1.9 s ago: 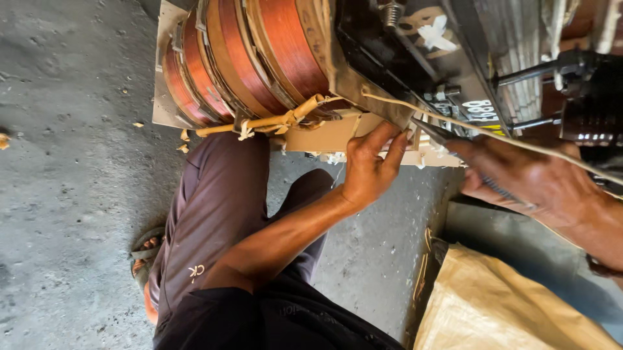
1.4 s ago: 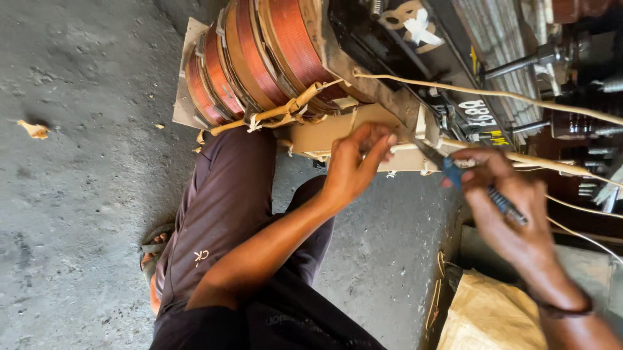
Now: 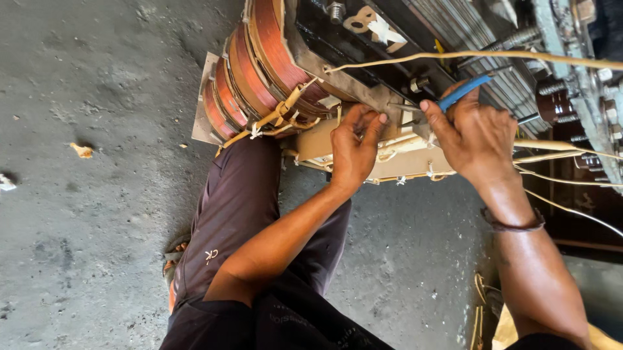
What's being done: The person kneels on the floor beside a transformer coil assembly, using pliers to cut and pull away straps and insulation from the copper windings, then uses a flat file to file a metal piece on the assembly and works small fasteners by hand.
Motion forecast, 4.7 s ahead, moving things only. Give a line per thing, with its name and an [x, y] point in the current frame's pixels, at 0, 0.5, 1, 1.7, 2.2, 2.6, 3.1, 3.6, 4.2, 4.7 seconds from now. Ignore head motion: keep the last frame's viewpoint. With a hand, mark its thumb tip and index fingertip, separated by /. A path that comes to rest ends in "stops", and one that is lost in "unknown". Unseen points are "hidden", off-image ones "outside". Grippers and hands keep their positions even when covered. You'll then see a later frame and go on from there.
blue-handled needle-nose pliers: [440, 105] [436, 100] [442, 114] [428, 91] [424, 92] [433, 99] [357, 160] [392, 168] [447, 130] [447, 123]
left hand: [385, 116]/[379, 112] [386, 121]/[387, 122] [379, 117]/[387, 125] [375, 104]/[379, 114] [373, 110]/[374, 110] [351, 164]/[352, 157] [355, 145]/[368, 145] [382, 154]/[398, 158] [382, 139]/[396, 146] [395, 117]/[385, 112]
right hand: [425, 105]/[449, 101] [415, 108]/[449, 109] [420, 122]/[458, 122] [413, 97]/[427, 103] [407, 102]/[426, 99] [443, 110]/[451, 107] [380, 176]/[402, 151] [395, 194]/[423, 162] [468, 136]/[465, 124] [463, 129]/[467, 115]

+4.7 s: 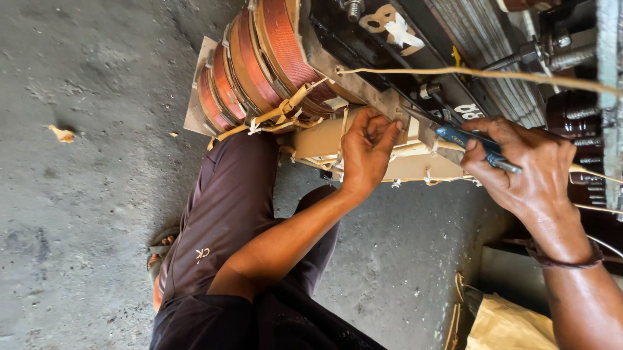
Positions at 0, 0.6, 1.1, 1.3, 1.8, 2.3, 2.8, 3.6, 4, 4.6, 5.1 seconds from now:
blue-handled needle-nose pliers: [454, 135] [458, 140] [466, 136] [476, 144] [466, 139] [456, 149] [421, 177] [462, 154] [457, 145] [461, 159] [446, 179]
left hand: [399, 124]/[389, 118] [402, 126]/[393, 130] [404, 127]/[394, 132] [408, 120]/[396, 127] [407, 124]/[394, 128] [407, 122]/[396, 125] [402, 150]/[430, 151] [403, 137]/[396, 130] [408, 123]/[400, 124] [397, 141]/[399, 130] [395, 149]/[402, 147]
right hand: [470, 143]/[474, 129] [481, 146]/[475, 135] [499, 135]/[488, 132] [516, 146]/[515, 148] [504, 137]/[491, 148] [486, 145]/[480, 147] [418, 214]/[442, 191] [478, 160]/[480, 150] [473, 151]/[472, 144] [499, 152]/[474, 160] [482, 174]/[455, 174]

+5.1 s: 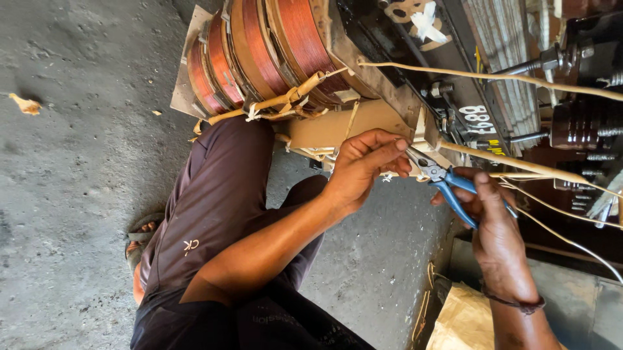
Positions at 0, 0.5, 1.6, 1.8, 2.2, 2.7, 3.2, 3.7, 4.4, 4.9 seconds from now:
blue-handled needle-nose pliers: [445, 179] [478, 138] [463, 157] [466, 161] [472, 165] [457, 142] [453, 150] [448, 133] [445, 114] [443, 111]
left hand: [399, 146]/[405, 145] [413, 122]/[405, 117] [404, 135]/[403, 137] [403, 143]/[410, 138] [406, 135]/[408, 132] [405, 133]/[406, 140] [401, 133]/[409, 135] [402, 126]/[406, 123] [399, 116]/[397, 115] [395, 113]/[394, 117]
right hand: [482, 177]/[454, 174] [509, 136]/[485, 130] [481, 167]/[465, 142] [501, 155]/[468, 153] [478, 180]/[469, 165] [468, 145]/[456, 125] [474, 145]/[453, 137] [444, 154]/[444, 120] [518, 108]/[503, 107] [505, 121]/[488, 122]

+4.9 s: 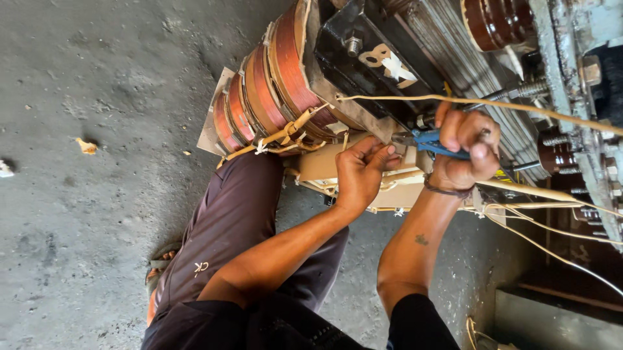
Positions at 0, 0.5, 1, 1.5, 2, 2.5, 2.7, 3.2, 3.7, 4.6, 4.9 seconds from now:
blue-handled needle-nose pliers: [428, 141] [434, 149] [422, 146] [440, 151] [417, 137] [413, 148] [414, 143] hidden hidden hidden [339, 107]
left hand: [391, 147]/[390, 151] [386, 146]/[390, 152] [377, 143]/[375, 142] [375, 135]/[373, 140] [371, 140]/[373, 149] [370, 145]/[375, 153] [372, 144]/[377, 148] [433, 168]/[455, 170] [387, 112]/[397, 112] [367, 114]/[383, 101] [321, 78]/[326, 73]
right hand: [484, 147]/[474, 150] [426, 111]/[438, 120] [471, 128]/[453, 143] [519, 167]/[488, 151] [449, 153]/[445, 135] [450, 143]/[448, 141] [449, 133]/[455, 129] [376, 165]/[375, 160] [334, 146]/[350, 129] [314, 147]/[336, 126] [312, 145]/[334, 128]

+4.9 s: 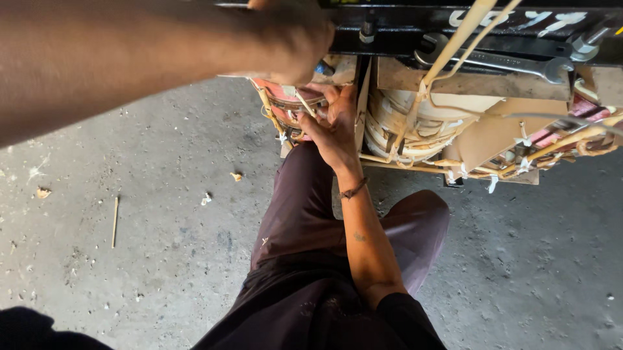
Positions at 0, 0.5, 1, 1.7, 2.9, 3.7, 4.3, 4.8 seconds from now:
left hand: [286, 55]/[287, 48] [279, 67]/[292, 52] [297, 72]/[299, 62] [283, 67]/[292, 59] [283, 68]/[300, 62] [282, 67]/[298, 57] [264, 64]/[286, 55] [292, 63]/[303, 54]

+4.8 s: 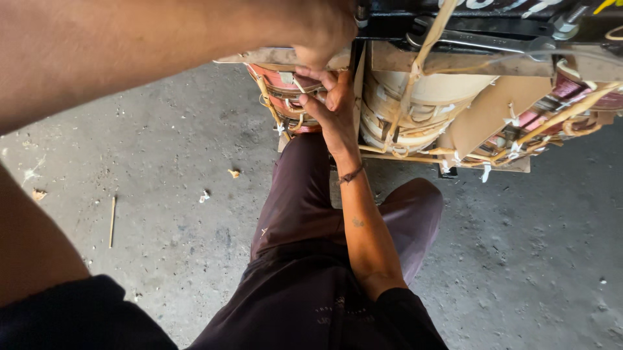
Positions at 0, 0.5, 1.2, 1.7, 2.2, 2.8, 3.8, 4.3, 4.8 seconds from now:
blue-handled needle-nose pliers: hidden hidden hidden [358, 159] [408, 203] [406, 224] [375, 224] [358, 192] [335, 148]
left hand: [289, 52]/[300, 43] [277, 57]/[288, 49] [258, 52]/[266, 43] [337, 167]/[345, 149] [341, 181]/[341, 172] [295, 116]/[297, 120] [310, 127]/[295, 125] [285, 124]/[297, 130] [282, 122]/[300, 126]
right hand: [302, 97]/[321, 77] [302, 95]/[320, 72] [299, 92]/[317, 58] [371, 178]/[355, 165] [424, 195]/[412, 192] [408, 214]/[403, 215] [371, 217]/[369, 220] [343, 191]/[346, 194] [323, 156]/[324, 158]

